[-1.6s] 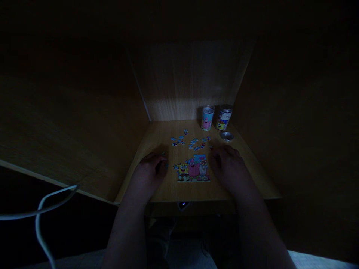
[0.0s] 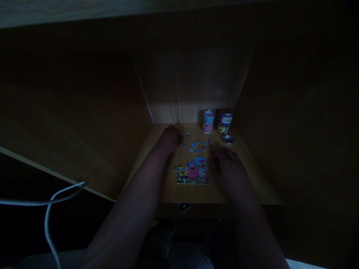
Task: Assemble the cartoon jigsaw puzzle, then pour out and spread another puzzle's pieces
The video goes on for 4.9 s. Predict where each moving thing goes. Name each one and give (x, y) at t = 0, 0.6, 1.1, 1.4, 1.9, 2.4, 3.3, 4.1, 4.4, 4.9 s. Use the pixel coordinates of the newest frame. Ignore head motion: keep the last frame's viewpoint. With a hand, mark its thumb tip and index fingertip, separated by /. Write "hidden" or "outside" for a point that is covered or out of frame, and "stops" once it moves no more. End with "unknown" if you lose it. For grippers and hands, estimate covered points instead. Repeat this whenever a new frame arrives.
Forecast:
light blue jigsaw piece: hidden (187, 139) (193, 156) (193, 159) stops
left hand: (182, 138)/(182, 141) (187, 140)/(188, 140) (194, 156)/(195, 158) (194, 158)/(194, 159) (194, 158)/(194, 159) (195, 155)/(193, 155) (172, 143)/(177, 143) (175, 145)/(173, 145) (181, 139)/(183, 135) (187, 140)/(187, 134)
right hand: (213, 160)/(212, 160) (213, 160)/(212, 160) (207, 165)/(207, 162) (203, 168)/(205, 163) (202, 169)/(204, 163) (203, 168)/(204, 163) (211, 160)/(210, 160) stops

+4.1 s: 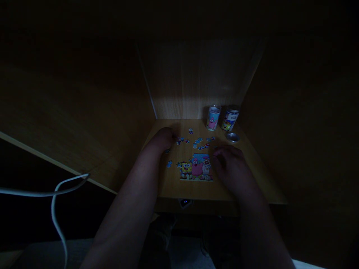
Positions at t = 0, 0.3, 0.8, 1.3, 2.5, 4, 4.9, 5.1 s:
light blue jigsaw piece: hidden (187, 132) (192, 133) (192, 135) (192, 156) stops
left hand: (178, 141)/(176, 141) (184, 135)/(186, 130) (191, 136)/(192, 130) (191, 136)/(191, 134) (190, 155)/(191, 155) (177, 129)/(174, 134) (185, 138)/(186, 138) (191, 138)/(197, 139)

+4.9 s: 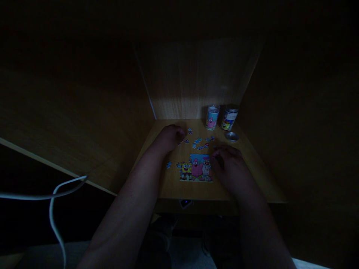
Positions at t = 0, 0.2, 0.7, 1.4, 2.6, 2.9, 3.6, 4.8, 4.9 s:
left hand: (184, 138)/(185, 138) (190, 138)/(196, 139) (185, 139)/(192, 143) (192, 142)/(199, 144) (191, 141)/(195, 142) (191, 143)/(194, 144) (193, 142)/(190, 145) (196, 141)/(205, 138) (193, 138)/(202, 137)

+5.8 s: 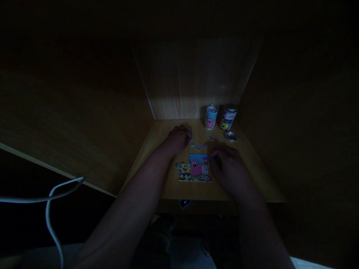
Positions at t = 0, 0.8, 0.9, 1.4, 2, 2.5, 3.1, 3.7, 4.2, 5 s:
pale blue patterned jigsaw piece: (192, 145) (192, 145) (192, 145) (192, 145) (192, 145) (192, 145) (192, 145) (188, 147) (185, 140) (184, 140)
left hand: (190, 139)/(191, 140) (189, 153)/(192, 152) (188, 154)/(189, 153) (189, 154)/(189, 156) (190, 155)/(190, 156) (188, 151)/(187, 151) (189, 144)/(191, 144) (186, 149)/(188, 148) (180, 147)/(182, 146) (164, 132)/(166, 132)
right hand: (212, 159)/(211, 159) (212, 158)/(211, 159) (213, 159)/(211, 160) (213, 159)/(211, 160) (212, 159)/(211, 159) (212, 159)/(211, 159) (212, 159)/(210, 159) (212, 159)/(210, 159) (223, 157)/(216, 154) (231, 157)/(223, 153)

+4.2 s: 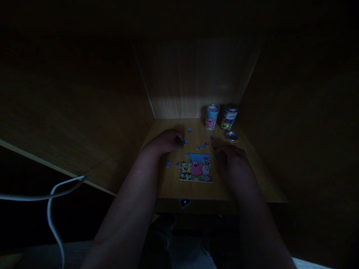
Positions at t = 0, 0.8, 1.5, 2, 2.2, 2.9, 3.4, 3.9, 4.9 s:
left hand: (181, 147)/(183, 146) (164, 131)/(166, 132) (158, 155)/(164, 151) (162, 158)/(170, 147) (164, 160)/(173, 148) (161, 153)/(166, 152) (161, 154)/(167, 152) (164, 158)/(172, 149) (165, 162)/(176, 146)
right hand: (224, 156)/(216, 154) (231, 157)/(223, 153) (228, 156)/(222, 153) (225, 156)/(222, 154) (224, 155)/(222, 155) (223, 155)/(221, 154) (222, 155)/(222, 154) (224, 155)/(222, 154) (234, 156)/(238, 139)

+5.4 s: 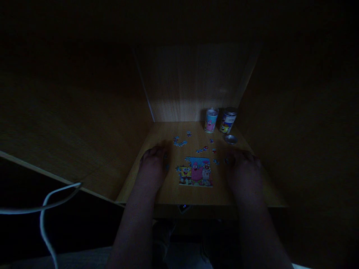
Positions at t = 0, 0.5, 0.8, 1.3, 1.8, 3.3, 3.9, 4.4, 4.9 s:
pale blue patterned jigsaw piece: (184, 142) (184, 142) (184, 142) (184, 142) (184, 142) hidden (175, 158) (177, 157) (180, 157)
left hand: (161, 162)/(167, 151) (174, 159)/(178, 150) (178, 160)/(179, 148) (185, 151)/(189, 143) (183, 155)/(183, 144) (178, 150)/(178, 151) (172, 159)/(177, 156) (175, 159)/(178, 158) (179, 159)/(180, 158)
right hand: (232, 160)/(228, 155) (230, 160)/(228, 156) (226, 161)/(225, 153) (227, 160)/(224, 153) (225, 160)/(223, 155) (224, 157)/(222, 156) (222, 158)/(221, 157) stops

